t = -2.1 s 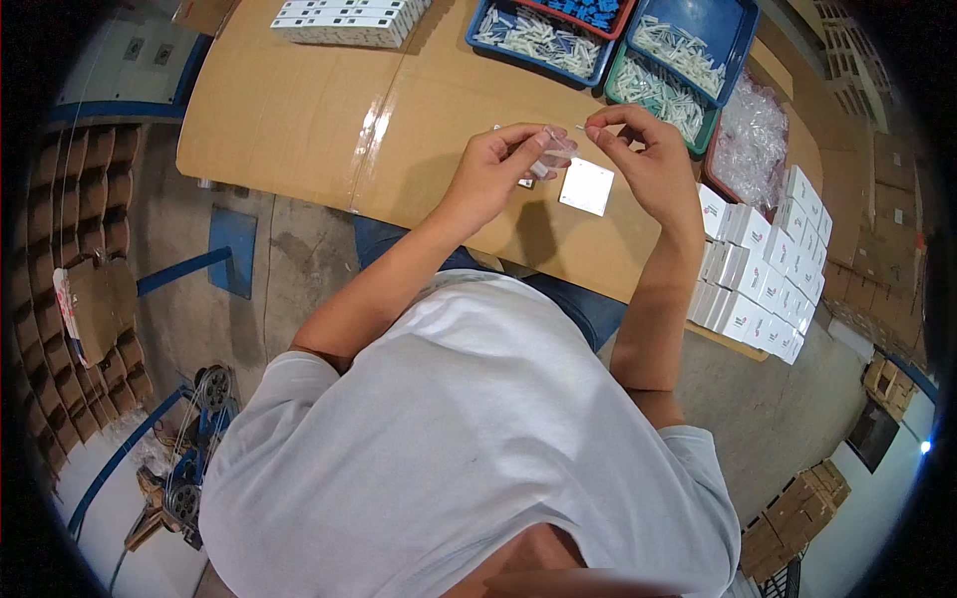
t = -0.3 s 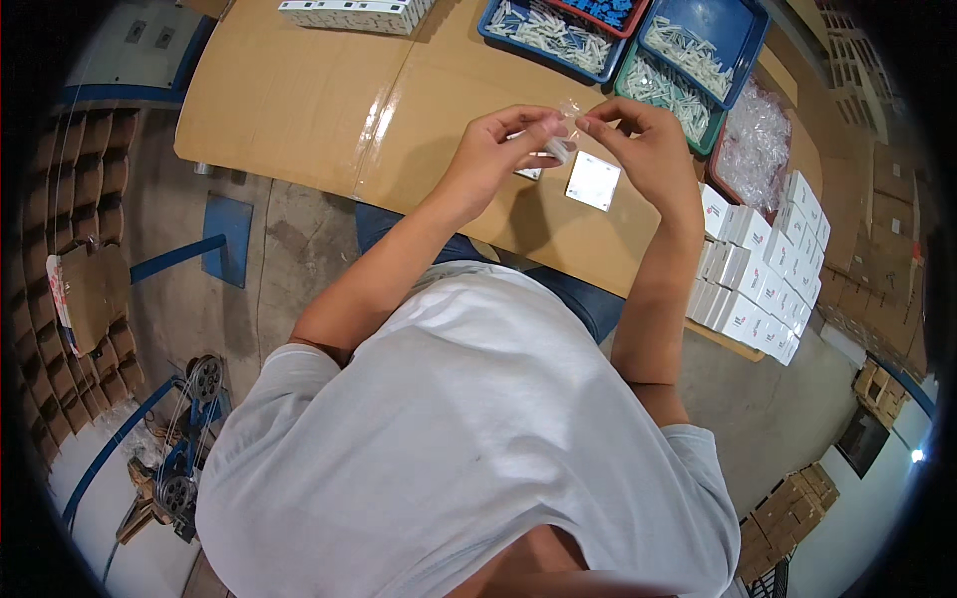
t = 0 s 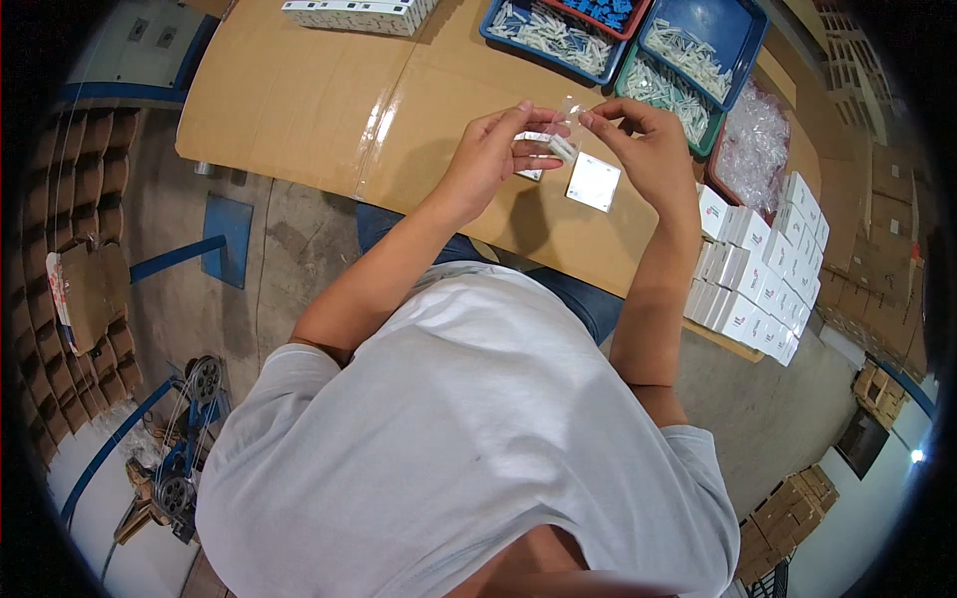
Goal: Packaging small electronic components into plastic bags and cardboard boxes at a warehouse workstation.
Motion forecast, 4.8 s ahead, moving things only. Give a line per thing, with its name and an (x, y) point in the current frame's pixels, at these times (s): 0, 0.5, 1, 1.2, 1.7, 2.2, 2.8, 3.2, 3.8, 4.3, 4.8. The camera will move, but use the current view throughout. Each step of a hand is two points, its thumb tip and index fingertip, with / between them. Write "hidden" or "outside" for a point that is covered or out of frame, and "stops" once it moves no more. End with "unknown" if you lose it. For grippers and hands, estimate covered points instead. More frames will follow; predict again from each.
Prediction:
small clear plastic bag of white parts: (564, 133) (528, 146) (489, 157) (474, 164) (474, 168) (475, 147) (521, 131) (523, 136) (535, 147) (538, 140) (540, 125)
thin clear sleeve: hidden hidden hidden hidden hidden (590, 107) (570, 115) (538, 127) hidden hidden hidden
left hand: (524, 103)/(556, 116) (555, 163)/(546, 129) (503, 164)/(495, 142) (488, 169)/(481, 150) (489, 170)/(480, 152) (487, 145)/(483, 143) (533, 129)/(535, 123) (537, 141)/(539, 132) (533, 129)/(548, 132) (532, 122)/(546, 134) (519, 104)/(541, 112)
right hand: (588, 119)/(591, 115) (556, 146)/(553, 141) (603, 81)/(605, 78) (609, 66)/(611, 66) (609, 65)/(613, 67) (595, 108)/(590, 104) (597, 118)/(594, 107) (558, 126)/(562, 120) (555, 143)/(560, 133) (570, 149)/(568, 145) (568, 130)/(568, 115)

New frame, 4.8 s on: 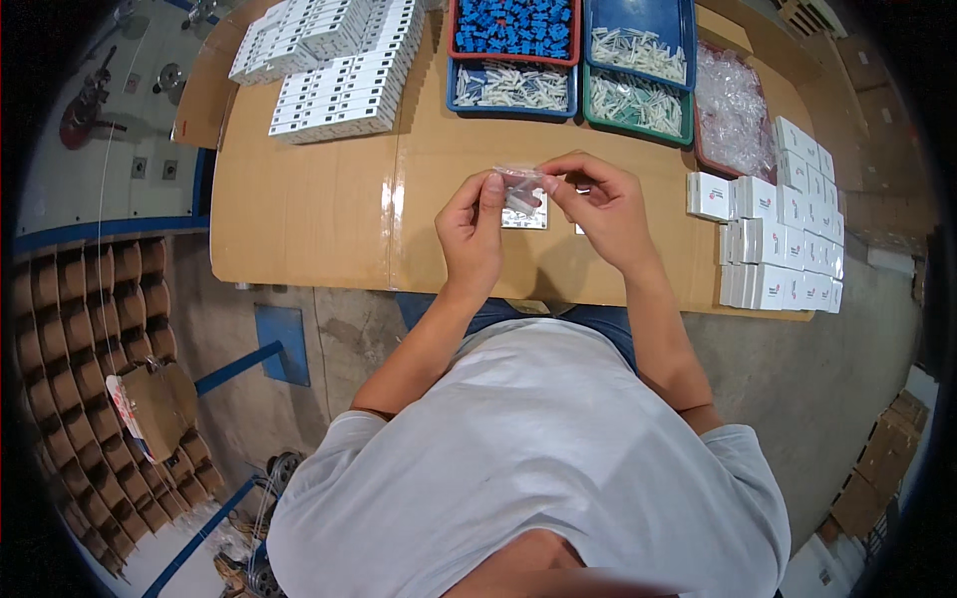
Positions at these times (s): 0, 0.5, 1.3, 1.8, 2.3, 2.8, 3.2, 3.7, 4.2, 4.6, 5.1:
left hand: (494, 178)/(518, 175) (495, 180)/(515, 173) (502, 179)/(509, 170) (508, 184)/(514, 173) (504, 180)/(511, 172) (506, 182)/(510, 176) (513, 187)/(512, 178) (519, 188)/(515, 178) (524, 193)/(521, 191) (517, 185)/(518, 186) (512, 162)/(520, 148)
right hand: (545, 184)/(541, 170) (542, 177)/(538, 168) (542, 178)/(540, 169) (538, 184)/(536, 178) (539, 186)/(540, 184) (538, 189)/(538, 187) (537, 190)/(538, 189) (539, 195)/(538, 192) (540, 190)/(541, 186) (540, 189)/(542, 187) (539, 169)/(539, 165)

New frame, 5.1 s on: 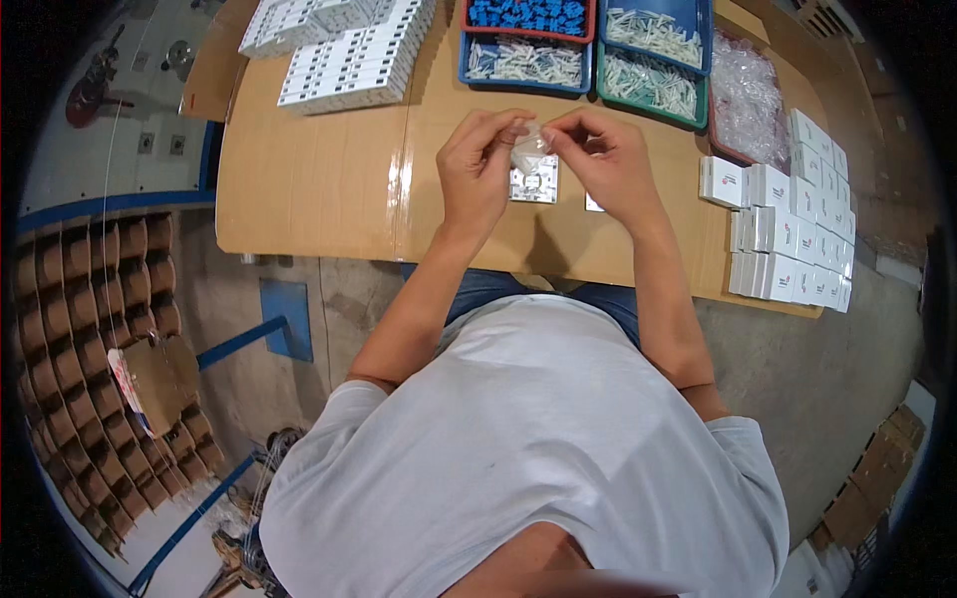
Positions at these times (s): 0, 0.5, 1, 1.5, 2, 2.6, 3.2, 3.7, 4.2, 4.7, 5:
small clear plastic bag of white parts: (529, 147) (532, 178) (539, 197) (532, 182) stops
left hand: (521, 130)/(530, 116) (526, 156)/(535, 147) (531, 191)/(537, 192) (526, 186)/(523, 176) (522, 192)/(521, 174) (521, 190)/(518, 177) (516, 186)/(515, 179) (521, 198)/(516, 185) (521, 206)/(517, 192) (515, 193)/(514, 180) (514, 191)/(516, 182)
right hand: (549, 138)/(548, 135) (559, 176)/(548, 170) (550, 195)/(548, 189) (547, 184)/(549, 177) (544, 186)/(548, 180) (540, 186)/(547, 181) (540, 183)/(543, 180) (547, 194)/(545, 187) stops

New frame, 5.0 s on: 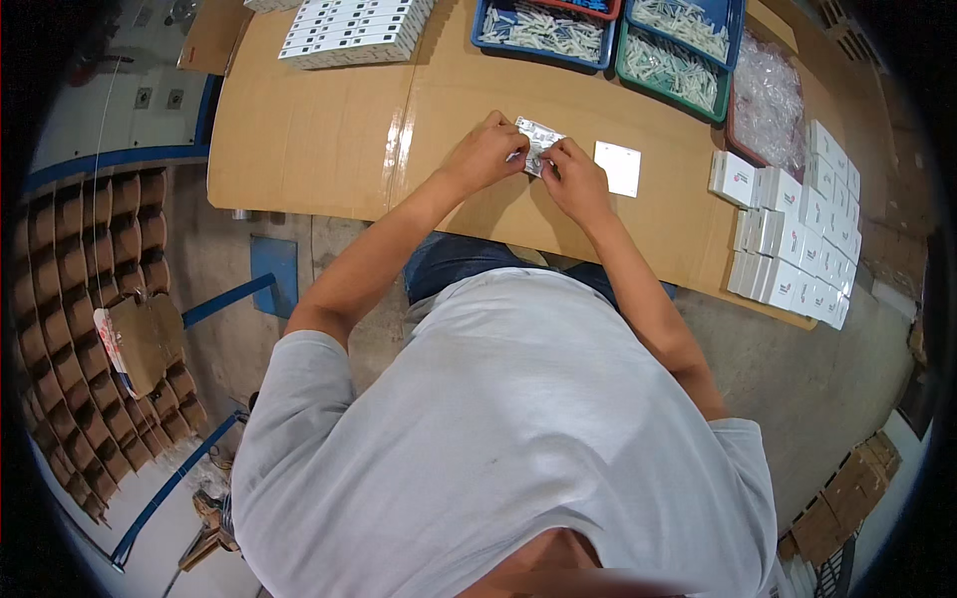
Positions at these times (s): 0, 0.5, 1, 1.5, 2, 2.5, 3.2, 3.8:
left hand: (518, 161)/(522, 152) (518, 161)/(521, 152) (517, 151)/(519, 142) (522, 170)/(521, 154) (527, 172)/(514, 121) (536, 183)/(507, 123) stops
right hand: (546, 167)/(547, 161) (549, 165)/(542, 155) (546, 163)/(539, 154) (545, 165)/(544, 159) (556, 168)/(555, 154) (581, 111)/(582, 92) outside outside

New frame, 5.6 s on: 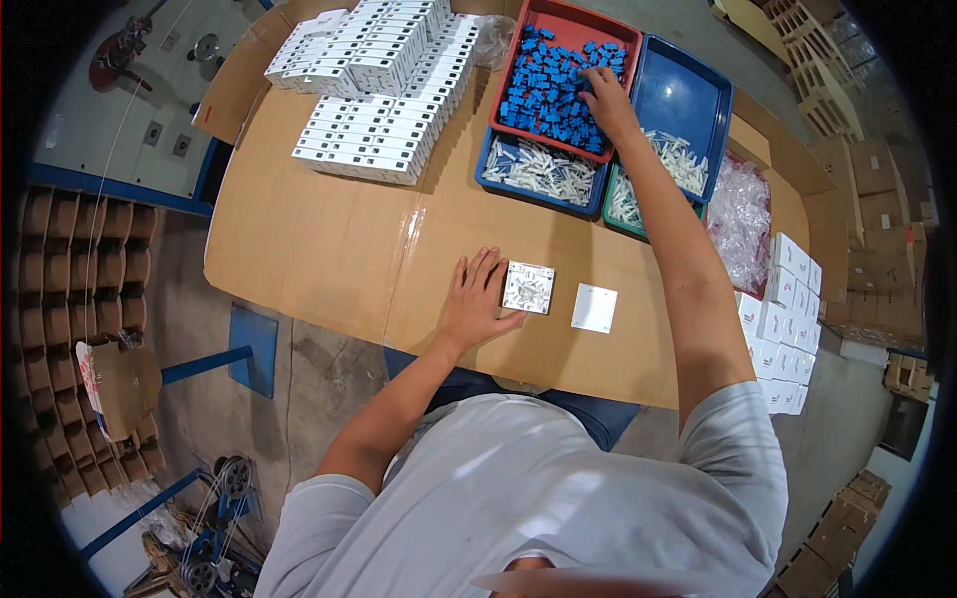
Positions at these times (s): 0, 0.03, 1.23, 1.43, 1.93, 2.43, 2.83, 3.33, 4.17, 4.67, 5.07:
small blue connector: hidden hidden (643, 175) (645, 181) (621, 217) (551, 255) (526, 270) (519, 267) stops
right hand: (581, 95)/(579, 76) (582, 95)/(581, 74) (648, 188)/(638, 151) (650, 194)/(641, 158) (635, 229)/(615, 193) (554, 265)/(552, 239) (525, 277)/(530, 257) (520, 276)/(523, 256) stops

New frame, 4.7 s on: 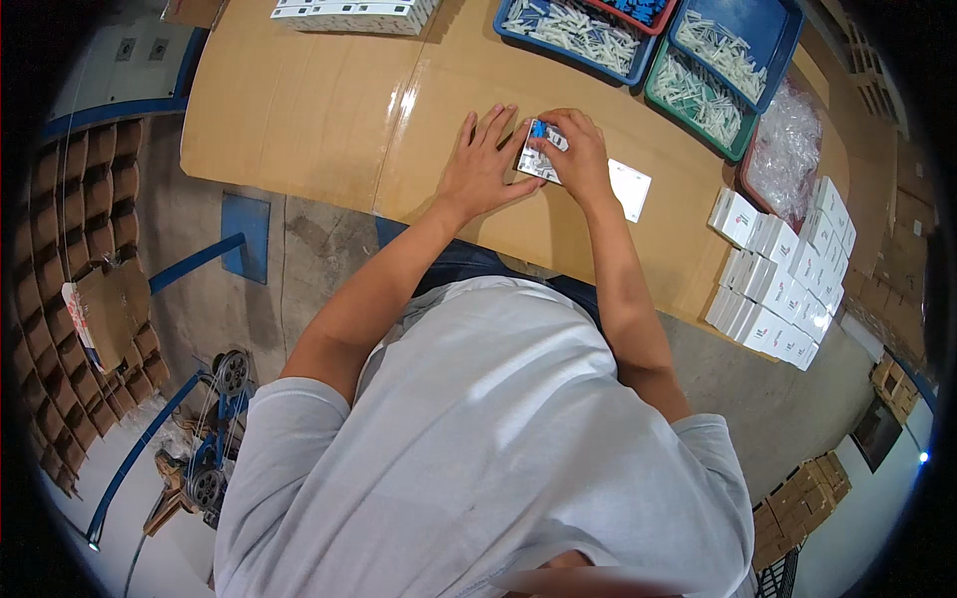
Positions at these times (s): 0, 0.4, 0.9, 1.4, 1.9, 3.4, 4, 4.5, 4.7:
small clear plastic bag of white parts: (553, 155) (553, 155) (553, 155) (553, 155) (553, 155) (607, 186) hidden hidden hidden
white square plastic box base: (544, 152) (544, 152) (544, 152) (544, 152) (544, 152) (601, 179) (590, 183) stops
white square box lid: (627, 190) (627, 190) (627, 190) (627, 190) (619, 186) (720, 211) (627, 207) (610, 201) (609, 199)
small blue connector: (538, 129) (539, 129) (538, 131) (538, 131) (538, 131) (596, 138) (603, 150) stops
right hand: (534, 143)/(542, 121) (536, 143)/(543, 118) (531, 164)/(540, 130) (549, 166)/(562, 134) (615, 194)/(644, 197) (773, 224)/(721, 148) (594, 215)/(630, 151) (579, 221)/(608, 159) (577, 221)/(601, 164)

